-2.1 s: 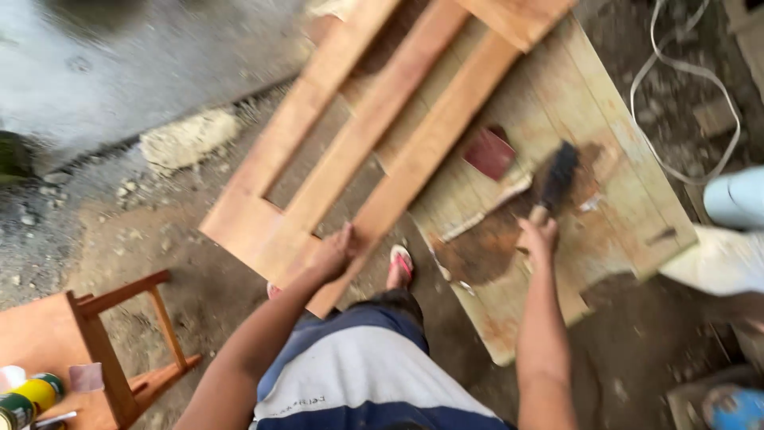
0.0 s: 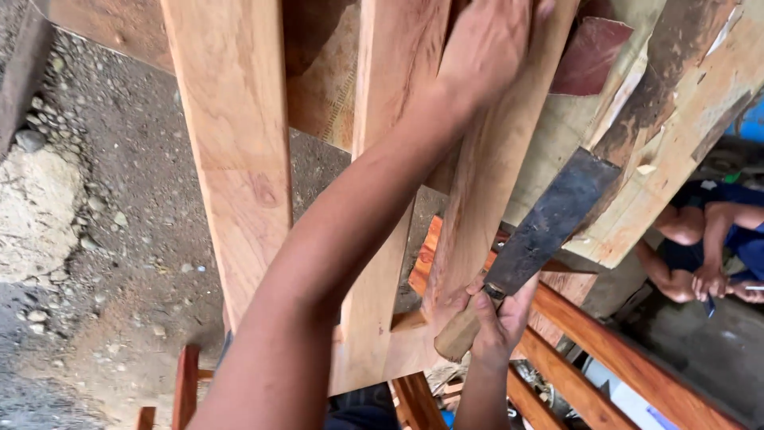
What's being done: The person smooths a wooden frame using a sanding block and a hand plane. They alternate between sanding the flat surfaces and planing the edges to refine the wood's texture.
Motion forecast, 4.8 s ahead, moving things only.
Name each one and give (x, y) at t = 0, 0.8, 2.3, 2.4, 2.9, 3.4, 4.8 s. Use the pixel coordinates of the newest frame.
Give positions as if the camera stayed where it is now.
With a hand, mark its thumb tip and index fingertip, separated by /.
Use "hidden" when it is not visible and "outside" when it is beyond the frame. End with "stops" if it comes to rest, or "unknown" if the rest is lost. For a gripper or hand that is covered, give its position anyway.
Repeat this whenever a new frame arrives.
wide dark steel blade with wooden handle: (540, 235) (508, 170) (542, 152) (507, 174) (495, 172) (496, 164) (507, 146)
right hand: (481, 296)/(533, 256) (472, 238)/(532, 198) (488, 219)/(561, 183) (467, 240)/(531, 199) (452, 239)/(512, 201) (452, 227)/(513, 189) (471, 217)/(530, 176)

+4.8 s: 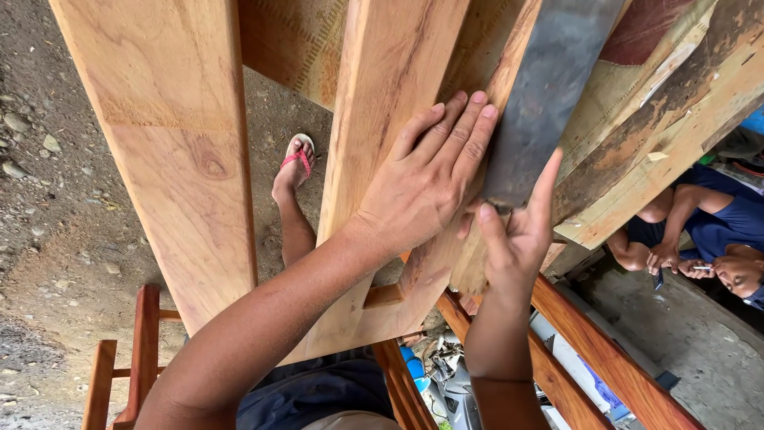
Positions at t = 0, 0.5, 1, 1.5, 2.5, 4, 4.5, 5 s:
wide dark steel blade with wooden handle: (540, 119) (641, 122) (573, 197) (499, 188) (501, 186) (587, 198) (500, 352) outside
left hand: (477, 171)/(492, 110) (488, 145)/(505, 84) (477, 159)/(503, 103) (453, 215)/(474, 167) (456, 224)/(469, 169) (451, 221)/(472, 177) (525, 366)/(545, 322) (401, 428)/(392, 418)
right hand: (483, 206)/(559, 159) (566, 165)/(681, 141) (498, 263)/(578, 225) (453, 260)/(520, 221) (453, 250)/(521, 212) (518, 258)/(596, 229) (469, 409)/(484, 383) outside

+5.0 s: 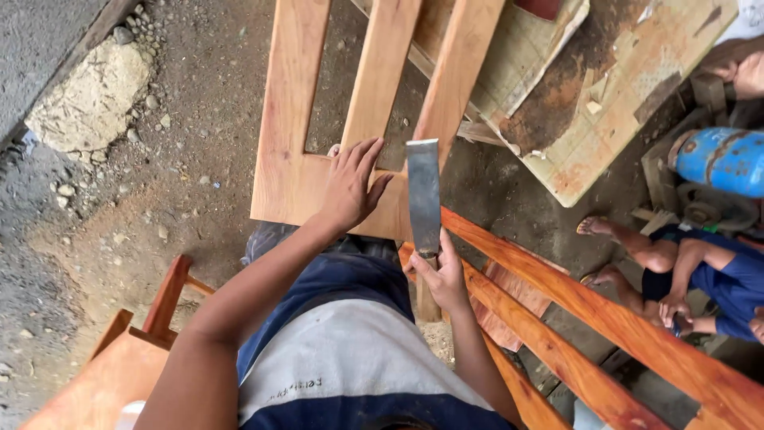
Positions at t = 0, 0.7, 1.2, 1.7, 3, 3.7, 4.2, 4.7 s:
wide dark steel blade with wooden handle: (425, 213) (452, 79) (455, 77) (456, 67) (463, 38) (512, 17) (458, 81) (450, 82)
left hand: (392, 174)/(386, 140) (416, 80)/(439, 50) (423, 68)/(438, 46) (424, 64)/(437, 44) (434, 77)/(435, 45) (421, 64)/(435, 45) stops
right hand: (415, 252)/(431, 217) (438, 118)/(467, 89) (439, 116)/(469, 93) (439, 107)/(470, 83) (449, 78)/(482, 55) (488, 57)/(531, 24) (438, 119)/(473, 96) (430, 117)/(465, 96)

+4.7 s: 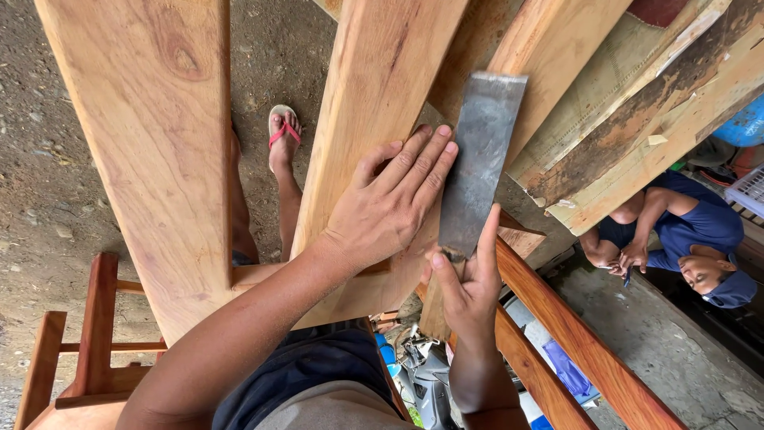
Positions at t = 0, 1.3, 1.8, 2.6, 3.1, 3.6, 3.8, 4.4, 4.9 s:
wide dark steel blade with wooden handle: (474, 183) (495, 146) (658, 144) (748, 180) (635, 210) (694, 140) outside outside outside
left hand: (431, 189)/(454, 145) (435, 194)/(453, 141) (421, 190)/(450, 145) (438, 230)/(407, 204) (390, 233)/(352, 212) (568, 23)/outside (558, 12)/outside (540, 40)/(584, 3) outside
right hand: (439, 256)/(496, 210) (449, 224)/(516, 178) (576, 203)/(685, 181) (681, 233)/(673, 226) (601, 256)/(614, 237) (650, 182)/(665, 109) outside outside outside

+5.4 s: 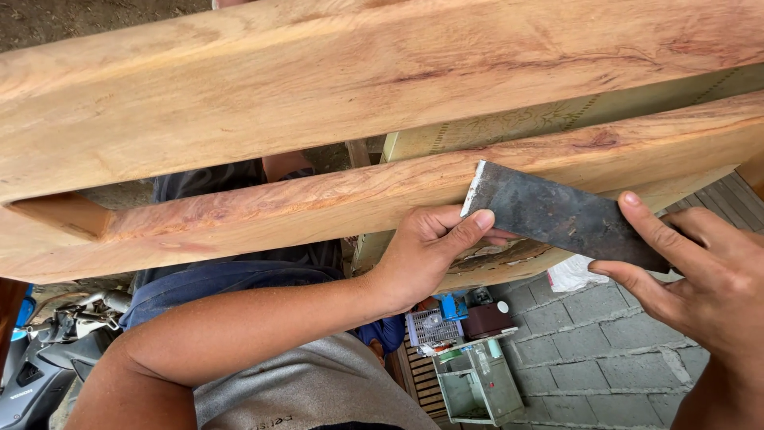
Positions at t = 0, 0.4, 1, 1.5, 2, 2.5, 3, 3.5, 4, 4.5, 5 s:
wide dark steel blade with wooden handle: (585, 222) (565, 224) (501, 244) (571, 212) (521, 241) (468, 243) (529, 241) (503, 262) stops
folded dark red sandpaper: (514, 224) (514, 224) (514, 224) (514, 224) (514, 224) (514, 224) (514, 224) (536, 222) (547, 287) (564, 187) (560, 181)
left hand: (488, 219)/(512, 232) (474, 222)/(497, 236) (412, 265)/(426, 260) (409, 219)/(407, 169) (434, 212)/(451, 178) (428, 212)/(436, 188) (433, 220)/(436, 198) (385, 214)/(417, 194) (309, 212)/(309, 169) (293, 211)/(303, 171) (301, 209)/(309, 169)
right hand: (594, 265)/(628, 197) (574, 266)/(609, 202) (520, 273)/(551, 217) (544, 258)/(590, 213) (470, 271)/(498, 252) (439, 256)/(473, 254) (504, 248)/(528, 255) (503, 230)/(571, 223) (536, 278)/(548, 289) (519, 194)/(534, 155) (487, 188)/(484, 163)

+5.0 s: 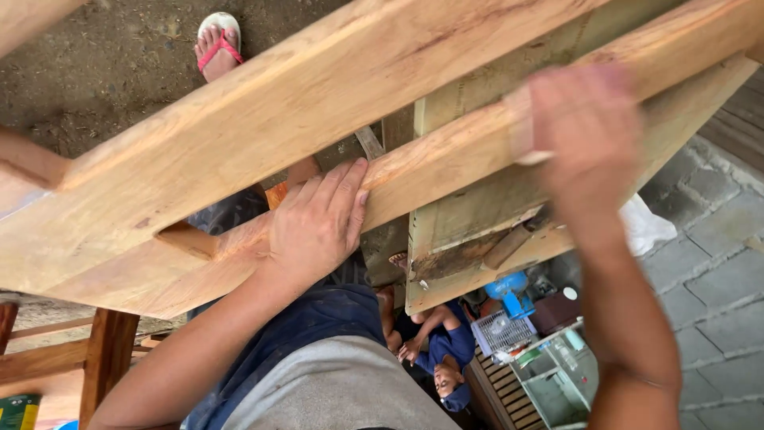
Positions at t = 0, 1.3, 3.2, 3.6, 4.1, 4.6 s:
folded dark red sandpaper: (567, 110) (474, 154) (553, 116) (557, 100) (465, 151) (580, 97)
right hand: (507, 128)/(499, 112) (478, 154)/(475, 119) (538, 151)/(527, 97) (513, 134)/(511, 99) (493, 150)/(470, 111) (518, 136)/(523, 92)

